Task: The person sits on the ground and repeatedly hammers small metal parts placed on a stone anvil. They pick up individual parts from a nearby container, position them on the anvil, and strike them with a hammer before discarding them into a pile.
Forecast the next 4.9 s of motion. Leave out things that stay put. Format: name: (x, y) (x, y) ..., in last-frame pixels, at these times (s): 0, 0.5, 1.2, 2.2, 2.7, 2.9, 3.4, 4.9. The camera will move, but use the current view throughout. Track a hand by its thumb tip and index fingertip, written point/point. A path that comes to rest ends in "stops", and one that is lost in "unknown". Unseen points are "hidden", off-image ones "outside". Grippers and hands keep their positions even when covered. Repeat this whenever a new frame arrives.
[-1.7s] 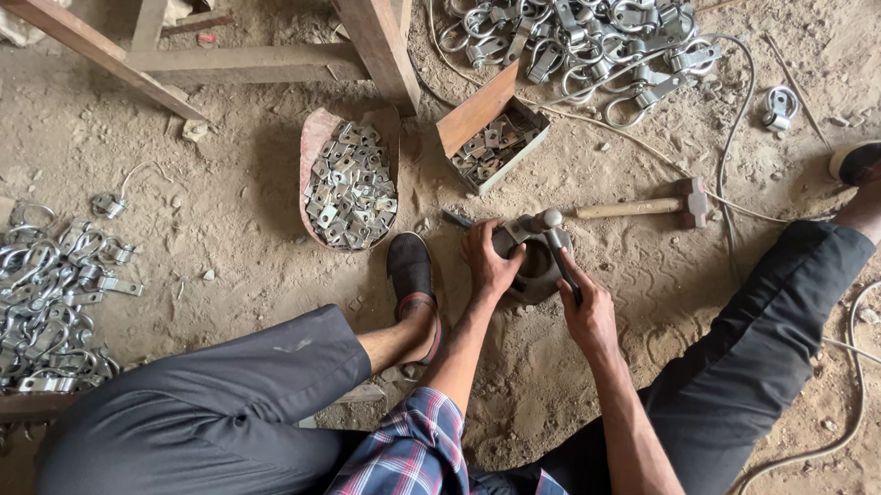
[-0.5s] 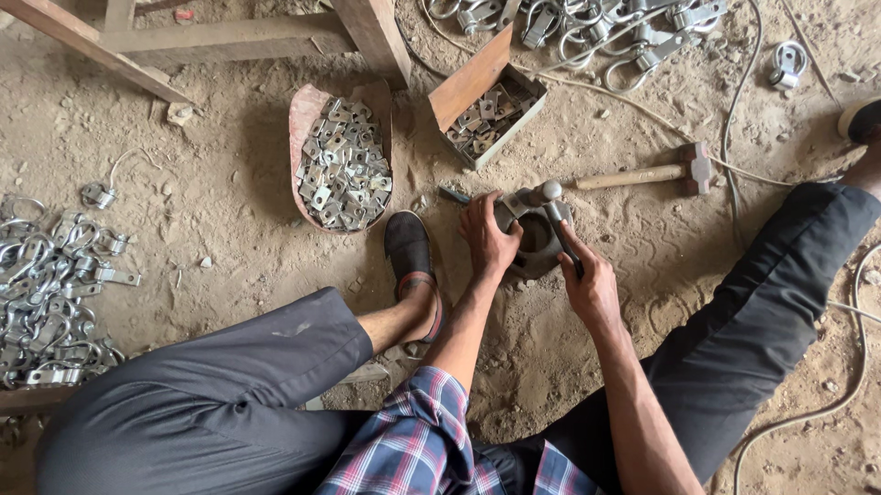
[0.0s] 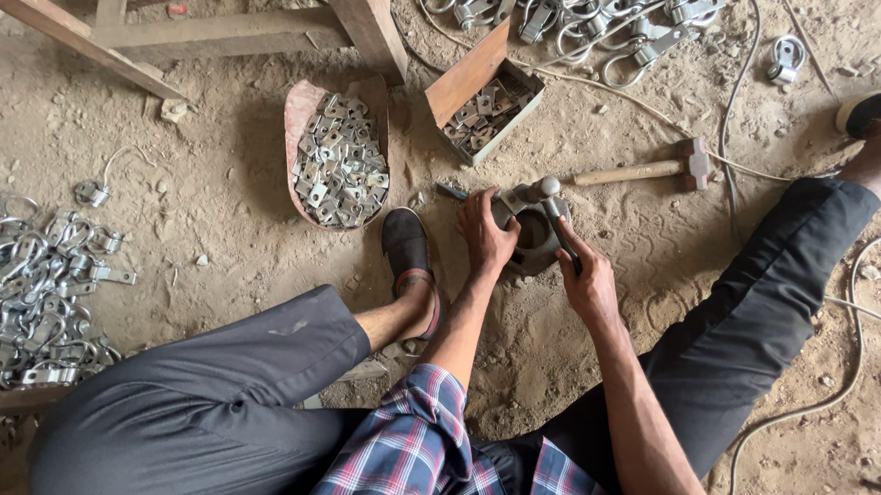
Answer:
ball-peen hammer with dark handle: (553, 213) (553, 213) (534, 207) (554, 213) (555, 210) (558, 208) (554, 205) (536, 215)
left hand: (514, 222)/(496, 191) (520, 219)/(496, 187) (519, 215)/(503, 190) (520, 219)/(496, 187) (520, 211)/(512, 189) (518, 208)/(505, 195) (515, 209)/(500, 187) (471, 118)/(429, 92)

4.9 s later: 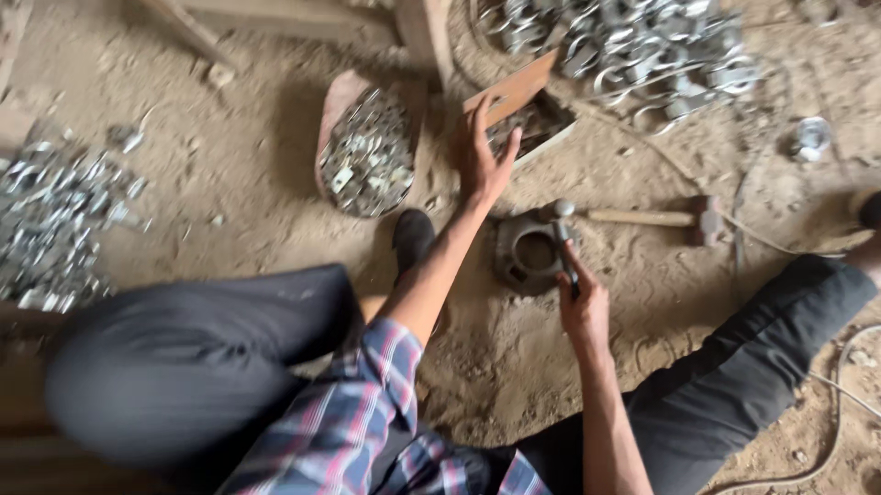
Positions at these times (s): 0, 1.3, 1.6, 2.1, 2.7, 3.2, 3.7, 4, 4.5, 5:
ball-peen hammer with dark handle: (563, 238) (561, 239) (559, 243) (532, 288) (558, 298) stops
small shiny metal bracket: hidden (387, 156) (373, 139) hidden hidden hidden (671, 271) (693, 332) (710, 350) (725, 366)
left hand: (517, 133)/(483, 99) (394, 161)/(390, 155) (384, 138)/(377, 133) (522, 176)/(539, 164) (578, 134)/(593, 118) (569, 66)/(588, 49) (677, 266)/(678, 262) (684, 332)/(692, 323) outside outside
right hand: (562, 275)/(569, 242) (559, 278)/(570, 246) (558, 280)/(568, 248) (536, 331)/(550, 291) (522, 365)/(540, 338) (527, 379)/(529, 364) (670, 302)/(689, 290) (680, 337)/(683, 340) (740, 315)/(753, 313) (742, 307)/(757, 313)

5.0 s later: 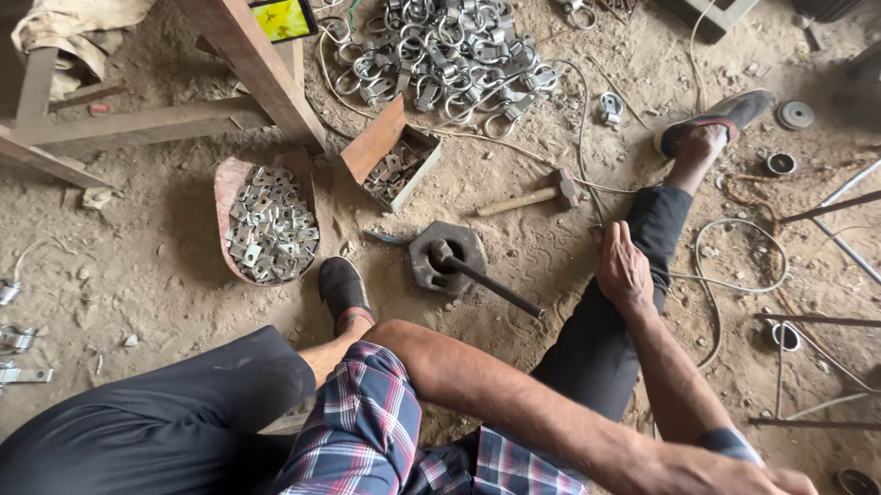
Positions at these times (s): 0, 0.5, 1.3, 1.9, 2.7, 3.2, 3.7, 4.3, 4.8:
small shiny metal bracket: (605, 284) (620, 292) (563, 347) (568, 344) (497, 248) (520, 288) (512, 324) (531, 347) (472, 338)
left hand: outside (547, 489)/(645, 475) (456, 358)/(453, 320) (452, 345)/(495, 315) (352, 291)/(387, 275) (386, 335)/(408, 307) (382, 316)/(402, 283) (452, 333)/(449, 301) (434, 332)/(449, 313)
right hand: (598, 237)/(608, 238) (620, 299)/(621, 299) (576, 345)/(576, 337) (571, 345)/(565, 340) (494, 262)/(497, 235) (520, 301)/(525, 280) (513, 335)/(524, 316) (515, 345)/(529, 338) (468, 355)/(474, 332)

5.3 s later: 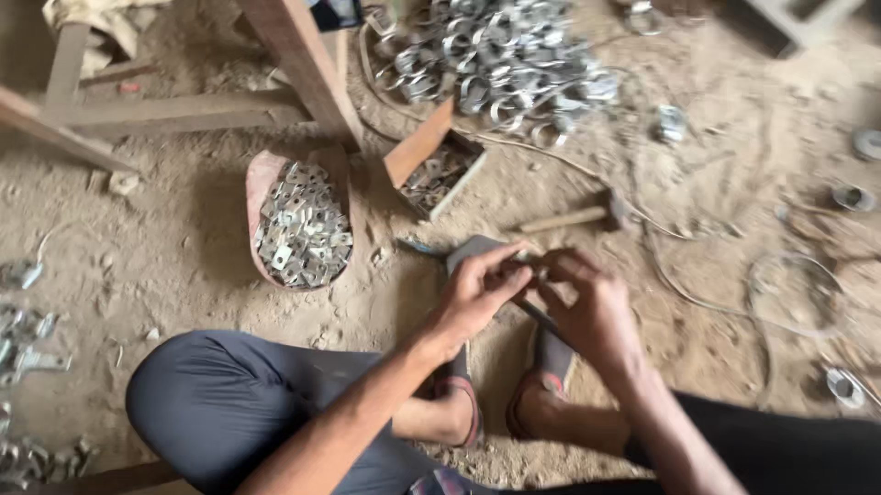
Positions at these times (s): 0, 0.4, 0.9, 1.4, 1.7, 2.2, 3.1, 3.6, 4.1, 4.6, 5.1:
ball-peen hammer with dark handle: (530, 309) (530, 309) (500, 253) (511, 262) (526, 269) (503, 274) (473, 272) (485, 266) stops
small shiny metal bracket: (530, 264) (494, 246) (477, 257) (471, 274) (461, 278) (449, 285) (473, 280) (477, 272) stops
left hand: (526, 275)/(528, 247) (500, 249)/(499, 237) (493, 270)/(475, 244) (483, 276)/(478, 262) (461, 284)/(460, 267) (464, 281)/(467, 269) (490, 282)/(477, 270) (491, 275)/(475, 261) stops
right hand: (539, 282)/(535, 261) (518, 276)/(517, 258) (516, 289)/(518, 263) (520, 305)/(522, 271) (519, 310)/(530, 273) (507, 316)/(510, 280) (485, 318)/(491, 284) (494, 307)/(498, 270) stops

